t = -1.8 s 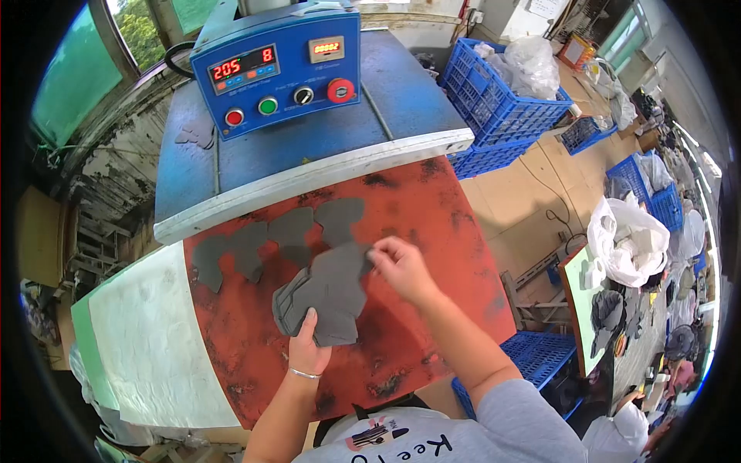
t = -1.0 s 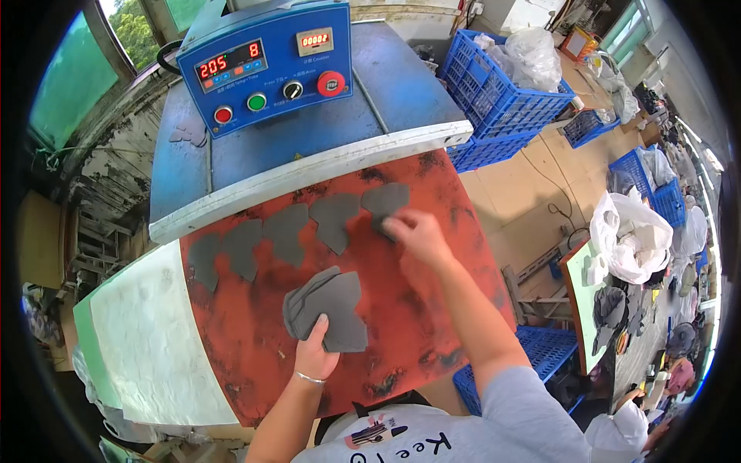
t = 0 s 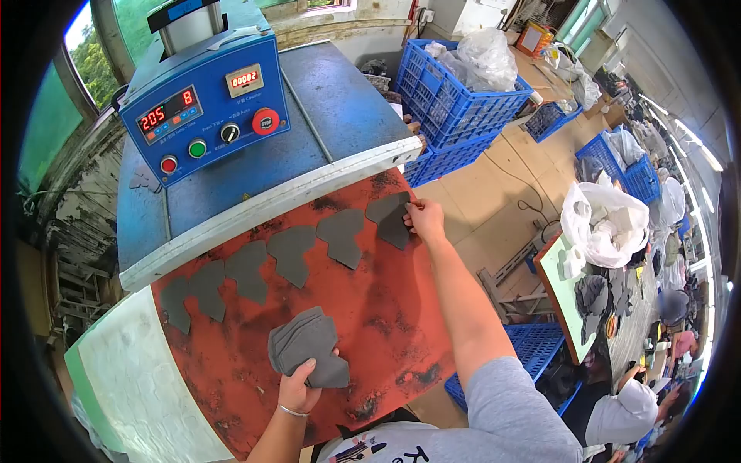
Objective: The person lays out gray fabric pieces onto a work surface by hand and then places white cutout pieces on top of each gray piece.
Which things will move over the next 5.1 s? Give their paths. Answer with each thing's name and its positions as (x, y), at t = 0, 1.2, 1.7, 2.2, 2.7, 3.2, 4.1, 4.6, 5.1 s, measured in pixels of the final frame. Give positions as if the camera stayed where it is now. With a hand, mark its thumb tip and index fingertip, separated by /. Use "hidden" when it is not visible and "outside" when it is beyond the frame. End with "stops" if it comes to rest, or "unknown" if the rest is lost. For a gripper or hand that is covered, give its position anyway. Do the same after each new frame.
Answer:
stack of gray fabric pieces: (307, 346) (225, 402) (209, 437) (210, 442) (210, 438) (217, 425) (220, 429) (235, 414) (235, 416)
gray fabric piece: hidden (226, 395) (204, 359) (195, 360) stops
gray fabric piece: hidden hidden hidden hidden hidden (224, 409) (229, 349) stops
gray fabric piece: hidden hidden hidden hidden hidden hidden hidden (245, 401) (278, 331)
left hand: (315, 363)/(310, 333) (242, 414)/(230, 395) (218, 447)/(208, 428) (220, 453)/(210, 431) (223, 449)/(210, 427) (226, 435)/(215, 414) (233, 441)/(224, 418) (248, 426)/(242, 409) (246, 428)/(238, 406)
right hand: (408, 204)/(408, 204) (236, 394)/(238, 388) (209, 342)/(213, 341) (201, 343)/(206, 342) (206, 393)/(210, 384) (226, 405)/(230, 400) (231, 412)/(231, 398) (254, 399)/(254, 387) (286, 315)/(290, 314)

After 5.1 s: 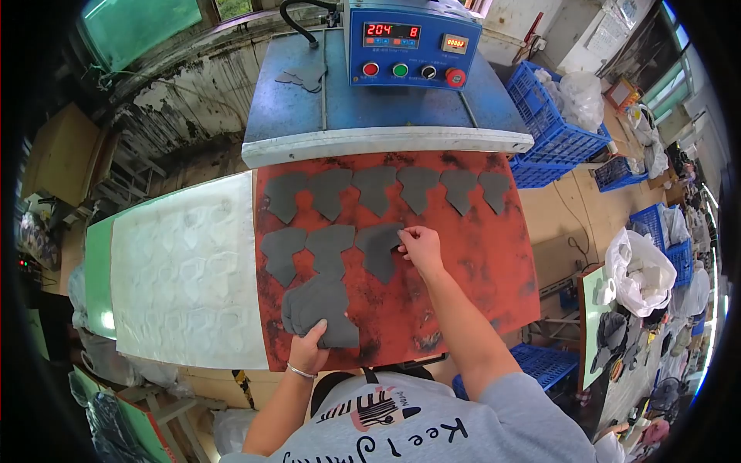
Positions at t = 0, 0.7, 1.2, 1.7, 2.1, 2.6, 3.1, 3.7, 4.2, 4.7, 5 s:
stack of gray fabric pieces: (317, 309) (335, 303) (364, 298) (399, 321) (412, 313) (422, 307) (424, 303) (445, 305) (447, 297) (448, 305) (447, 307)
gray fabric piece: hidden (344, 298) (409, 272) (422, 245) stops
gray fabric piece: hidden hidden hidden hidden hidden (425, 302) (468, 247) (466, 240) stops
gray fabric piece: hidden hidden hidden hidden hidden hidden hidden hidden (485, 273) (497, 238) (496, 238)
left hand: (326, 323)/(324, 300) (341, 320)/(345, 302) (370, 315)/(380, 301) (410, 337)/(405, 313) (420, 326)/(416, 304) (430, 323)/(433, 305) (430, 315)/(428, 297) (453, 316)/(451, 294) (455, 310)/(456, 296) (453, 315)/(451, 297) (454, 317)/(450, 297)
right hand: (401, 231)/(401, 234) (367, 298)/(372, 289) (441, 255)/(441, 256) (447, 229)/(445, 230) (436, 305)/(436, 290) (447, 300)/(451, 288) (487, 234)/(485, 236) (474, 288)/(471, 274) (510, 261)/(507, 261) (516, 226)/(514, 228) (516, 227)/(516, 229)

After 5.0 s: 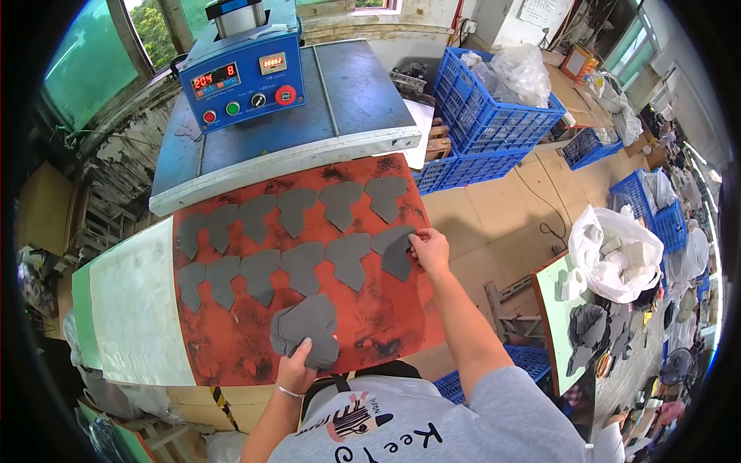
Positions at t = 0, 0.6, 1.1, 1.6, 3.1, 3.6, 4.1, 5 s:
stack of gray fabric pieces: (304, 331) (276, 345) (202, 372) (177, 391) (200, 388) (212, 377) (220, 367) (247, 361)
gray fabric piece: hidden (283, 336) (206, 343) (203, 338) stops
gray fabric piece: hidden hidden hidden hidden hidden (224, 371) (285, 336) (276, 327)
left hand: (310, 341)/(311, 321) (284, 354)/(289, 337) (198, 372)/(205, 361) (174, 393)/(182, 386) (198, 389)/(205, 379) (214, 383)/(220, 367) (217, 369)/(228, 360) (246, 367)/(258, 357)
right hand: (413, 234)/(416, 235) (301, 321)/(298, 307) (215, 324)/(217, 323) (212, 323)/(215, 323) (248, 320)/(252, 320) (232, 366)/(237, 350) (297, 326)/(302, 328) (283, 354)/(287, 349)

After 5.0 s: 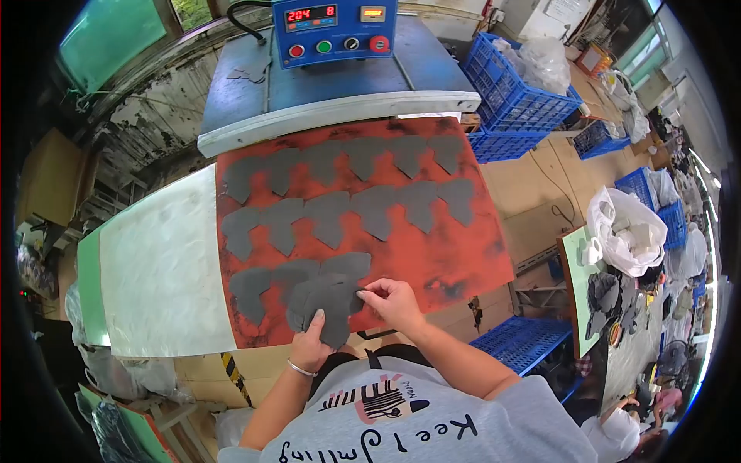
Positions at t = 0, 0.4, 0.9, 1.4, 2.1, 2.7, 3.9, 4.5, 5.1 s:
stack of gray fabric pieces: (320, 307) (325, 305) (353, 304) (386, 286) (388, 284) (429, 268) (437, 279) (512, 296) (601, 324)
gray fabric piece: (331, 301) (394, 270) (393, 260) stops
gray fabric piece: hidden hidden hidden (395, 284) (438, 257) (439, 250) stops
gray fabric piece: hidden hidden hidden hidden hidden (433, 269) (484, 247) stops
left hand: (320, 312)/(331, 301) (323, 310)/(333, 301) (354, 308)/(367, 299) (378, 285)/(405, 290) (379, 284)/(392, 279) (429, 270)/(439, 274) (437, 287)/(443, 281) (515, 310)/(511, 302) (561, 308)/(555, 304)
right hand: (362, 294)/(363, 291) (420, 250)/(419, 253) (390, 288)/(387, 278) (430, 269)/(428, 271) (465, 242)/(463, 241) (459, 262)/(457, 259) (498, 263)/(494, 261) (518, 310)/(510, 303) (599, 331)/(595, 331)

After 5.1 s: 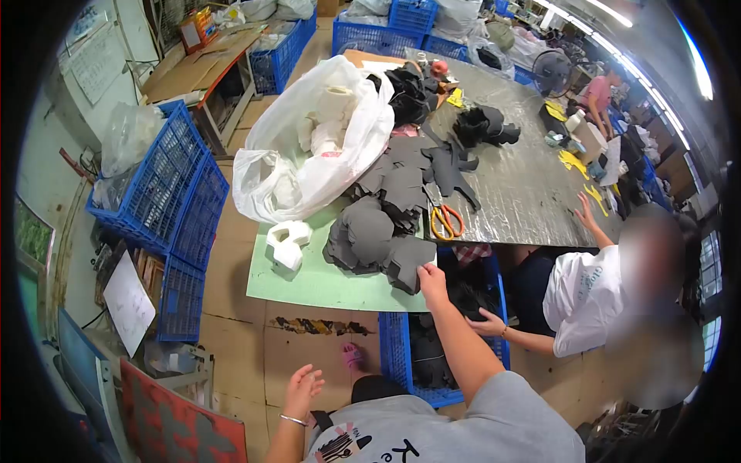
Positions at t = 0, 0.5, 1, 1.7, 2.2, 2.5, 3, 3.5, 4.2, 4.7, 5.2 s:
stack of white cutouts: (288, 243) (288, 243) (289, 238) (280, 241) (228, 344) (208, 434) outside outside outside (202, 456) outside
white cutout piece: hidden hidden hidden hidden hidden hidden outside (208, 462) (202, 440) stops
left hand: (310, 375)/(310, 367) (277, 262)/(273, 262) (279, 256)/(283, 262) (273, 248)/(276, 251) (236, 348)/(231, 332) (217, 434)/(204, 419) outside outside outside/(196, 451) (204, 456)/(203, 445) outside/(186, 456)
right hand: (417, 267)/(414, 271) (334, 274)/(335, 268) (289, 255)/(296, 251) (290, 251)/(293, 245) (248, 347)/(245, 335) (229, 430)/(219, 420) outside (225, 458)/(227, 456) (216, 436)/(224, 436) (219, 439)/(227, 437) (224, 437)/(231, 437)

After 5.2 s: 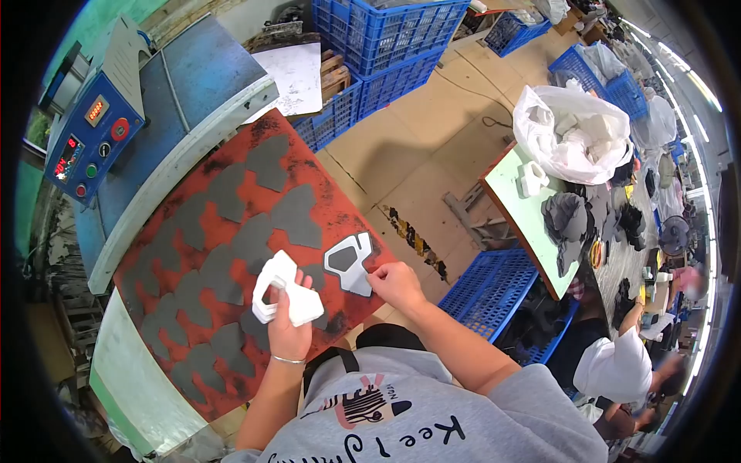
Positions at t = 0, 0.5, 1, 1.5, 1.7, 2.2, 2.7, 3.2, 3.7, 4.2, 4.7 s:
stack of white cutouts: (285, 291) (306, 285) (314, 277) (305, 277) (299, 272) (264, 265) (262, 255) (263, 252) (272, 241) (261, 241) (252, 246)
white cutout piece: hidden hidden hidden hidden hidden (271, 226) (275, 210) (281, 210) (285, 207) (263, 208) (263, 208)
white cutout piece: hidden hidden hidden hidden hidden hidden hidden hidden hidden (274, 242) (260, 179)
left hand: (283, 294)/(286, 271) (307, 289)/(311, 268) (314, 278)/(320, 260) (319, 290)/(314, 258) (318, 287)/(306, 254) (272, 273)/(264, 245) (274, 261)/(262, 235) (275, 259)/(261, 233) (285, 249)/(273, 224) (278, 251)/(267, 226) (262, 250)/(248, 228)
right hand: (370, 278)/(374, 282) (370, 278)/(374, 283) (371, 278)/(378, 281) (339, 286)/(339, 274) (335, 280)/(335, 272) (312, 245)/(313, 246) (313, 226)/(318, 228) (317, 226)/(322, 230) (316, 227)/(325, 228) (293, 250)/(295, 242) (278, 183)/(280, 186)

